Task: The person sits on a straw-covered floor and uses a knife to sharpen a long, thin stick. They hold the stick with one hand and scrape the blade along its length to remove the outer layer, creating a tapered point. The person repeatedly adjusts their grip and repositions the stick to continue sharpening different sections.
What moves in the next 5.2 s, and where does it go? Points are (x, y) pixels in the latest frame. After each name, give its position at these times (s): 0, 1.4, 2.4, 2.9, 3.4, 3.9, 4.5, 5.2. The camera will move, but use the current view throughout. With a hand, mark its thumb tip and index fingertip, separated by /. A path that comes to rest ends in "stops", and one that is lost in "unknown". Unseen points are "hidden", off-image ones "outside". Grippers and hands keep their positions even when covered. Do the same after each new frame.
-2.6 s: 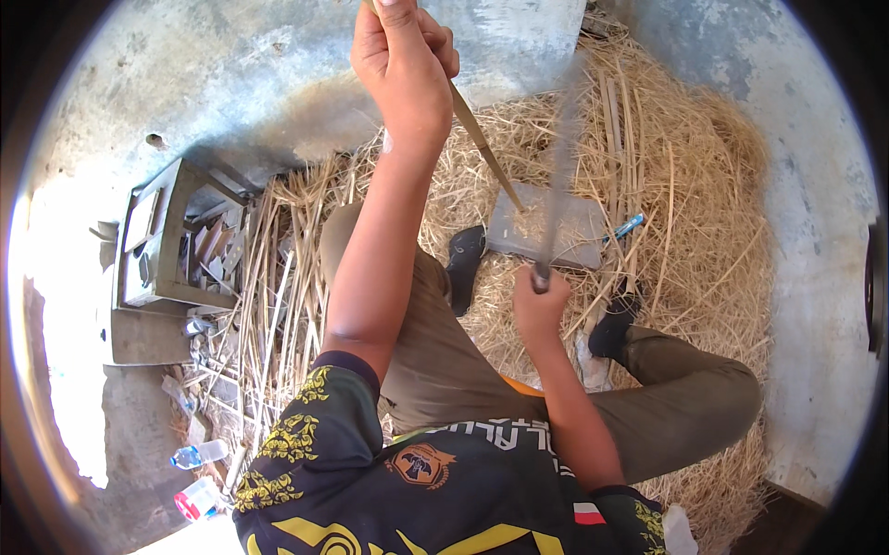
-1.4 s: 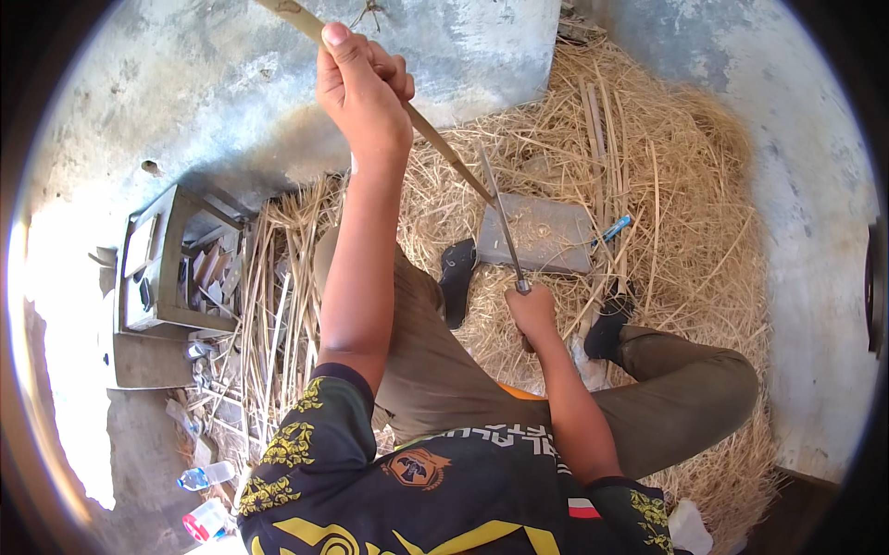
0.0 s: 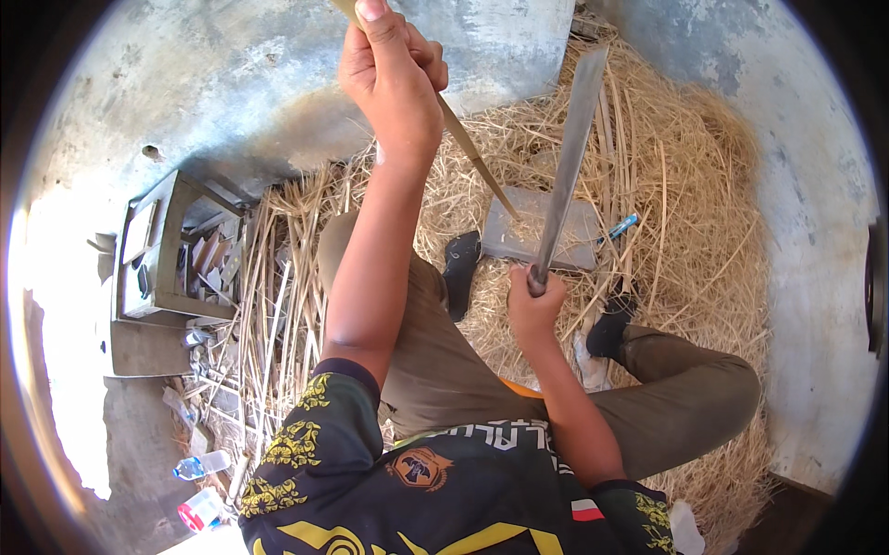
long thin bamboo stick: (449, 119) (437, 120) (426, 130) (456, 136) (453, 140) (447, 130) (441, 114) (435, 110)
long machete knife: (565, 178) (587, 168) (598, 178) (562, 170) (526, 192) (535, 245) (531, 200) (542, 245)
left hand: (367, 1)/(402, 44) (345, 10)/(381, 53) (334, 14)/(371, 54) (366, 19)/(402, 59) (362, 19)/(401, 57) (350, 17)/(393, 55) (349, 15)/(386, 55) (325, 23)/(374, 53)
right hand: (511, 273)/(517, 290) (524, 262)/(525, 281) (525, 273)/(527, 292) (533, 267)/(539, 292) (526, 273)/(532, 290) (534, 298)/(540, 307) (519, 270)/(524, 288) (531, 290)/(534, 305)

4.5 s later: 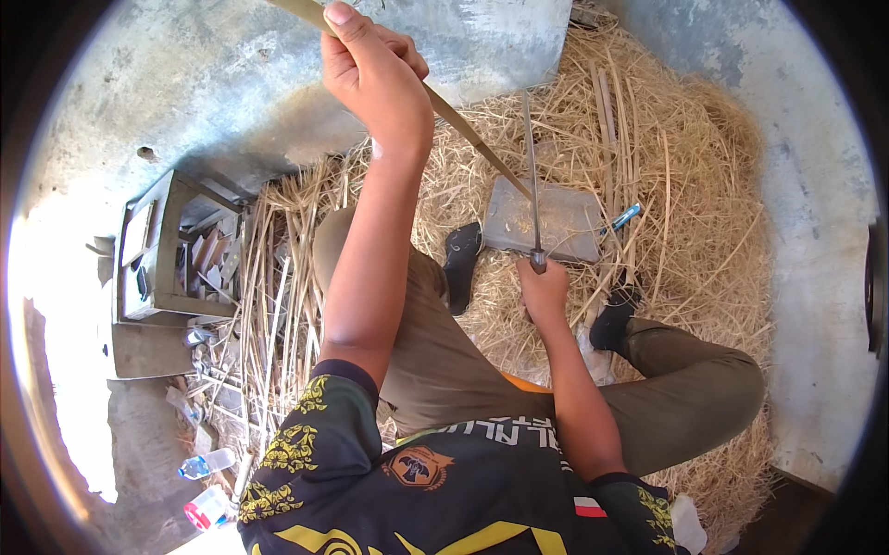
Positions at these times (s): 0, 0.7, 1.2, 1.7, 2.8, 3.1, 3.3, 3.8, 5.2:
long thin bamboo stick: (438, 104) (431, 101) (437, 107) (437, 110) (446, 116) (446, 117) (427, 115) (429, 114) (445, 131)
long machete knife: (533, 191) (545, 236) (538, 241) (531, 232) (528, 205) (592, 174) (544, 200) (552, 195) (549, 178)
left hand: (337, 4)/(378, 44) (312, 13)/(365, 43) (336, 3)/(381, 41) (332, 5)/(375, 43) (347, 5)/(380, 33) (347, 4)/(382, 35) (332, 16)/(368, 46) (329, 17)/(367, 46) (354, 9)/(392, 44)
right hand: (522, 263)/(527, 281) (534, 283)/(537, 298) (523, 281)/(527, 293) (537, 284)/(544, 289) (528, 266)/(533, 286) (538, 254)/(536, 275) (540, 264)/(542, 284) (547, 263)/(552, 281) (543, 254)/(546, 272)

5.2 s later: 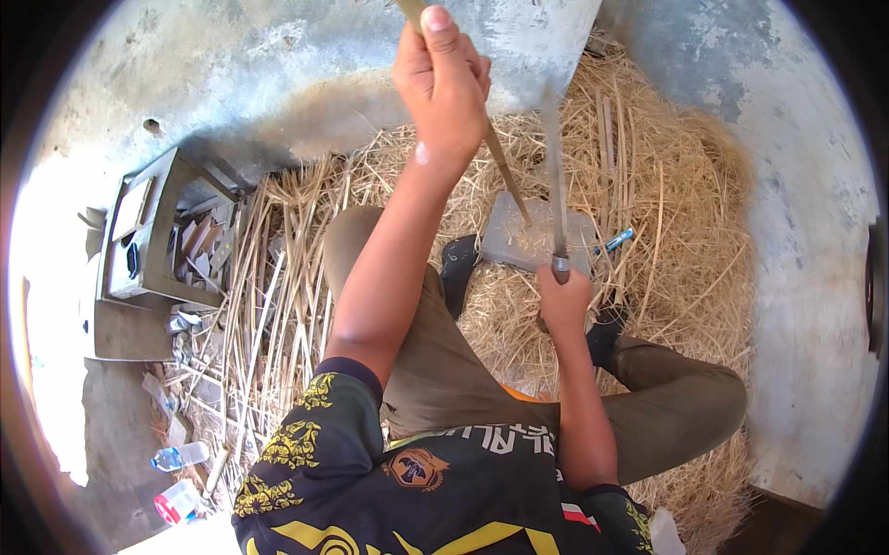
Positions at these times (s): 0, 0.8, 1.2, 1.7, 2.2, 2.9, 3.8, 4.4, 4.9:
long thin bamboo stick: (492, 140) (484, 127) (474, 120) (479, 118) (484, 112) (488, 135) (474, 123) (474, 121) (481, 124)
long machete knife: (557, 197) (540, 253) (549, 228) (534, 209) (546, 259) (569, 208) (585, 199) (535, 228) (537, 213)
left hand: (432, 10)/(452, 51) (414, 9)/(439, 49) (401, 8)/(424, 47) (416, 2)/(434, 42) outside/(437, 38) (419, 12)/(449, 51) (402, 2)/(431, 42) (398, 8)/(432, 49) (389, 4)/(435, 53)
right hand: (545, 269)/(546, 286) (541, 299)/(544, 309) (531, 293)/(532, 303) (529, 277)/(534, 288) (537, 308)/(537, 319) (541, 281)/(548, 296) (549, 273)/(549, 292) (529, 292)/(531, 308) (538, 283)/(543, 298)

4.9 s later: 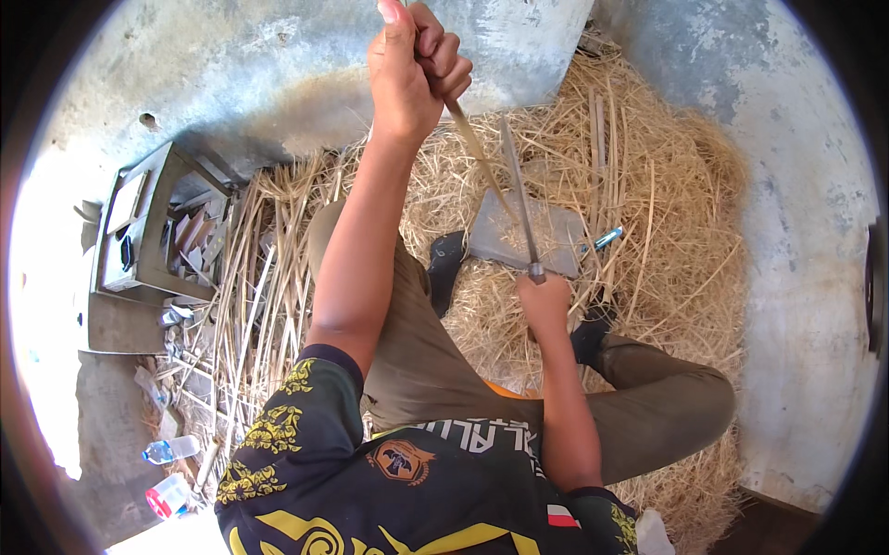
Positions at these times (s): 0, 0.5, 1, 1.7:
long machete knife: (522, 208) (534, 183) (534, 172) (528, 181)
right hand: (523, 278)/(528, 293) (522, 271)/(526, 281) (523, 262)/(525, 271) (518, 261)/(520, 273)

